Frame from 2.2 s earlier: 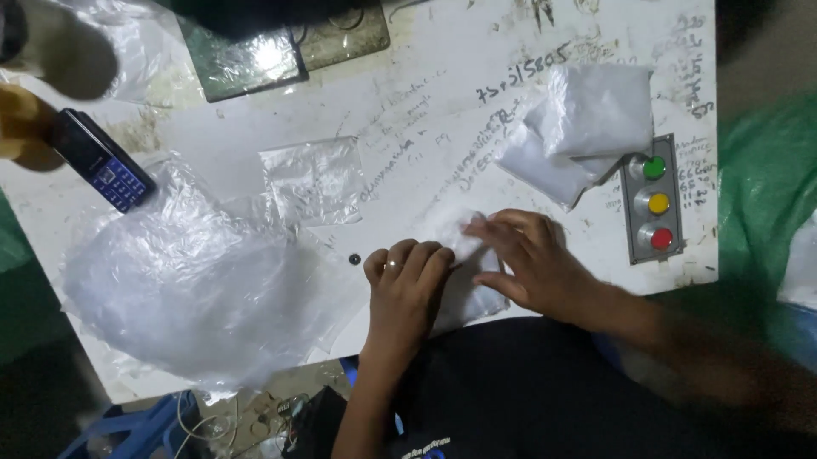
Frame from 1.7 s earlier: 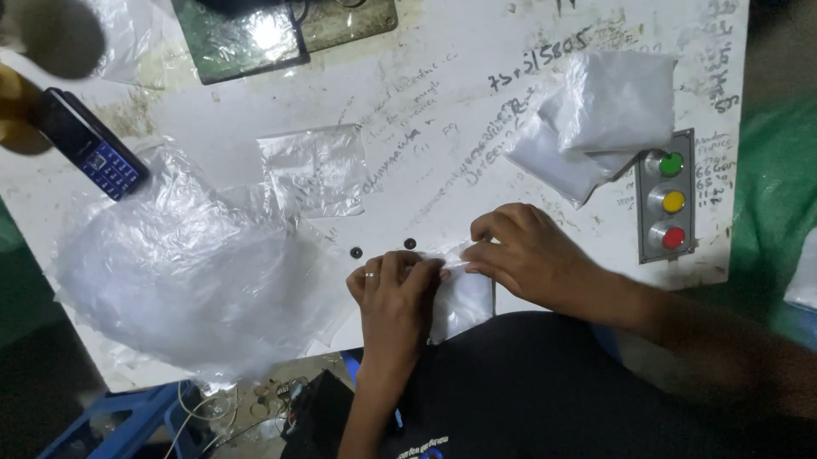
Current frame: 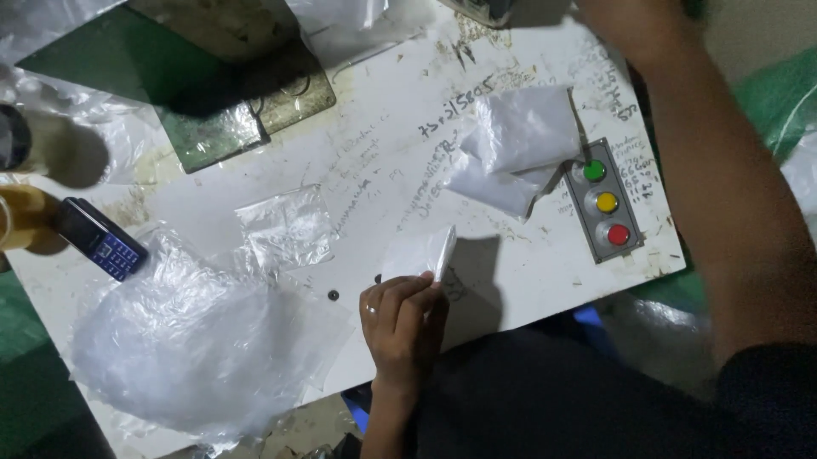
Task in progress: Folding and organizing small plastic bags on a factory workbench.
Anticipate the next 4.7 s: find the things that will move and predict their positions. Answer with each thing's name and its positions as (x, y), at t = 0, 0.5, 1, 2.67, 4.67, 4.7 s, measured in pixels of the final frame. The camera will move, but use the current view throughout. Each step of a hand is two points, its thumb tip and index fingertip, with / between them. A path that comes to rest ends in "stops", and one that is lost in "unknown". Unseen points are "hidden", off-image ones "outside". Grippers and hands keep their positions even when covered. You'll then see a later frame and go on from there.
folded white plastic bag packet: (419, 259) (430, 254) (515, 213) (537, 305) hidden hidden
folded white plastic bag packet: (526, 129) (526, 129) (526, 129) (561, 304) hidden hidden
left hand: (436, 279)/(436, 292) (461, 274)/(459, 277) (442, 264)/(439, 254) (505, 327)/(470, 284) unknown

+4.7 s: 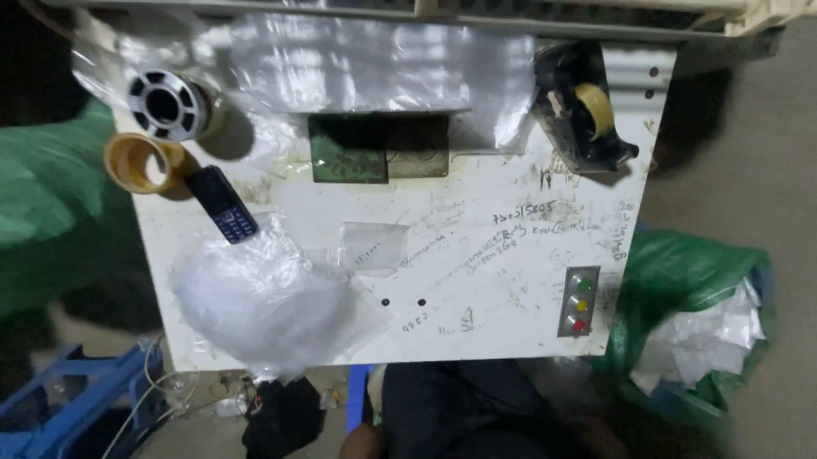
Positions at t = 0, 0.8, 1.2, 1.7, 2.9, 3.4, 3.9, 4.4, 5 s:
stack of clear plastic bags: (460, 70) (463, 97) (548, 262) (581, 303) (556, 331) (585, 354) (596, 373) (557, 354) (486, 327)
stack of clear plastic bags: (306, 61) (253, 79) (447, 305) (474, 260) (449, 252) stops
small transparent wrapper bag: hidden hidden hidden hidden hidden hidden (355, 310) (370, 341) (441, 325)

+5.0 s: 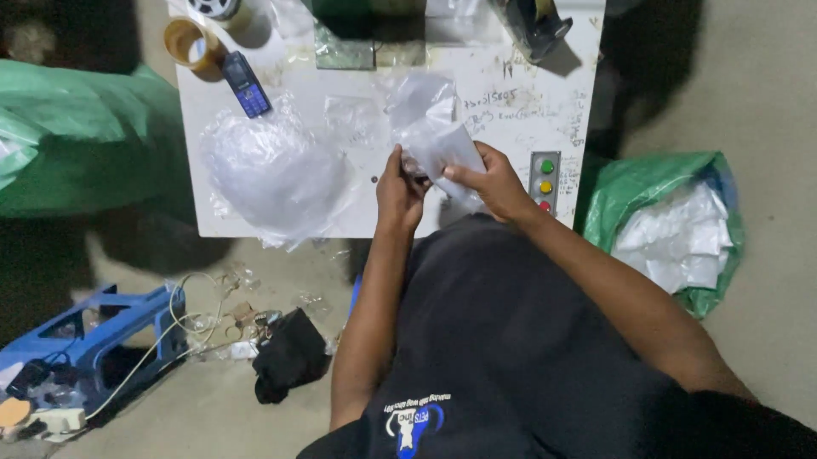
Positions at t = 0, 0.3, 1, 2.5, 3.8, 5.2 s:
stack of clear plastic bags: (449, 159) (454, 179) (505, 184) (489, 216) (496, 164) (505, 189)
small transparent wrapper bag: (414, 159) (440, 170) hidden hidden hidden hidden
left hand: (400, 144)/(412, 155) (430, 146)/(438, 158) (534, 174)/(535, 171) (481, 207)/(475, 202) (487, 176)/(489, 176) (468, 181)/(457, 181)
right hand: (445, 164)/(455, 151) (460, 188)/(451, 168) (526, 191)/(509, 192) (493, 211)/(492, 197) unknown

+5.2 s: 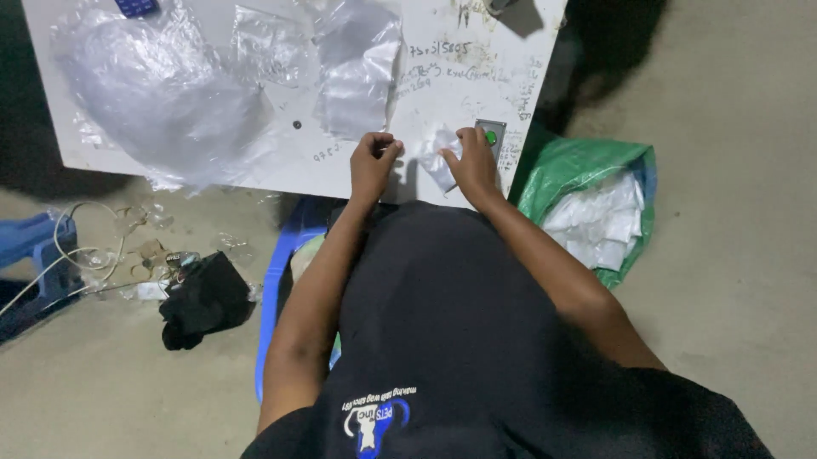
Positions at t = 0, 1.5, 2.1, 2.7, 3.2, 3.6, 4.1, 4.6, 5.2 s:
stack of clear plastic bags: (357, 70) (371, 186) (371, 129) (377, 117) (393, 117) (397, 120) (403, 123) (375, 138) (360, 120)
small transparent wrapper bag: hidden hidden hidden hidden (276, 119) (277, 118) (272, 120) (295, 114) (347, 108)
left hand: (402, 144)/(391, 141) (338, 167)/(330, 159) (348, 127)/(321, 112) (303, 131)/(305, 137) (286, 143)/(275, 150) (284, 129)/(283, 133) (285, 130)/(283, 138) (325, 131)/(316, 133) (346, 101)/(356, 110)
right hand: (442, 154)/(458, 137) (394, 179)/(389, 179) (368, 115)/(376, 106) (351, 126)/(362, 116) (379, 118)/(394, 110) (384, 122)/(400, 113) (393, 124)/(407, 118) (364, 143)/(376, 133) (370, 137)/(370, 120)

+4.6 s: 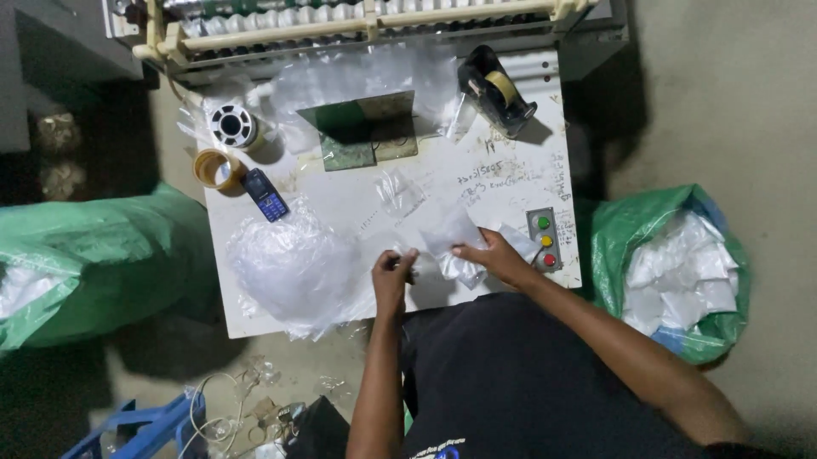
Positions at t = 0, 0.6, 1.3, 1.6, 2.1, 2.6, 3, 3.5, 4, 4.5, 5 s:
stack of clear plastic bags: (454, 245) (435, 236) (454, 238) (455, 236) (448, 222) (441, 225) (447, 250) (461, 280) (463, 273) (442, 237) (462, 241)
small transparent wrapper bag: (387, 246) (424, 230) hidden hidden hidden hidden hidden hidden hidden hidden hidden
left hand: (411, 252)/(404, 256) (422, 226)/(430, 230) (462, 224)/(458, 225) (443, 219)/(444, 224) (443, 245)/(438, 241) (448, 245)/(435, 226) (437, 250)/(436, 242) (447, 270)/(444, 265) (453, 260)/(443, 260) (439, 248)/(444, 247) (467, 250)/(469, 252)
right hand: (449, 250)/(454, 241) (448, 246)/(443, 233) (452, 238)/(453, 230) (453, 245)/(448, 242) (471, 205)/(463, 209) (452, 234)/(451, 221) (459, 278)/(447, 254) (461, 266)/(459, 257) (468, 233)/(467, 221) (522, 109)/(539, 119) (485, 205)/(487, 216)

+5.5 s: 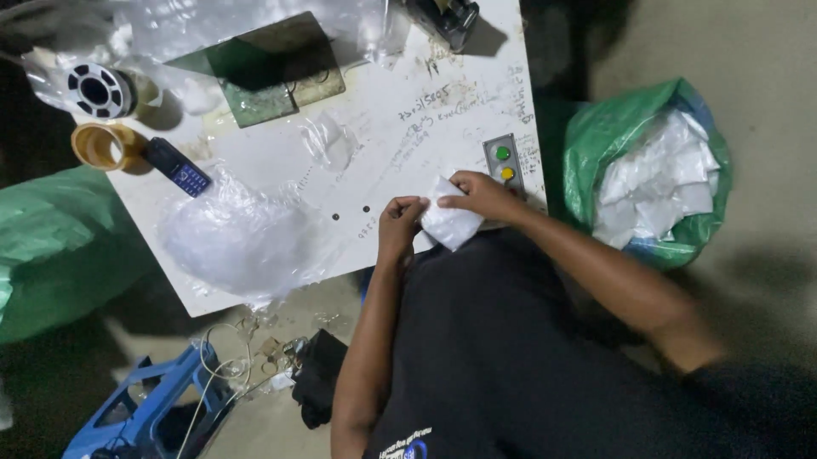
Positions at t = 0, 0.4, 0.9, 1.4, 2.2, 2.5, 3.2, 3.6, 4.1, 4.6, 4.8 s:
stack of clear plastic bags: (499, 181) (516, 175) (535, 170) hidden hidden hidden hidden hidden hidden hidden hidden
stack of clear plastic bags: (451, 217) (465, 198) (539, 162) hidden hidden hidden hidden hidden hidden hidden hidden
stack of clear plastic bags: hidden hidden hidden hidden hidden hidden outside (324, 18) (436, 126) (432, 182) (460, 191)
stack of clear plastic bags: hidden hidden hidden hidden hidden hidden (182, 24) (149, 58) (358, 167) (345, 153) (361, 162)
left hand: (425, 198)/(420, 200) (435, 214)/(428, 217) (424, 216)/(419, 220) (415, 208)/(413, 212) (306, 182)/(308, 183) (297, 157)/(283, 158) (138, 50)/(178, 77) (137, 55)/(139, 68) (346, 148)/(310, 144) (418, 218)/(370, 167) (440, 236)/(439, 264)
right hand: (437, 200)/(446, 190) (472, 200)/(475, 172) (541, 163)/(558, 160) (610, 183)/(619, 185) (512, 199)/(524, 194) (495, 187)/(507, 179) (376, 0)/(386, 2) (361, 25)/(371, 1) (451, 115)/(480, 100) (453, 208)/(454, 194) (473, 207)/(461, 174)

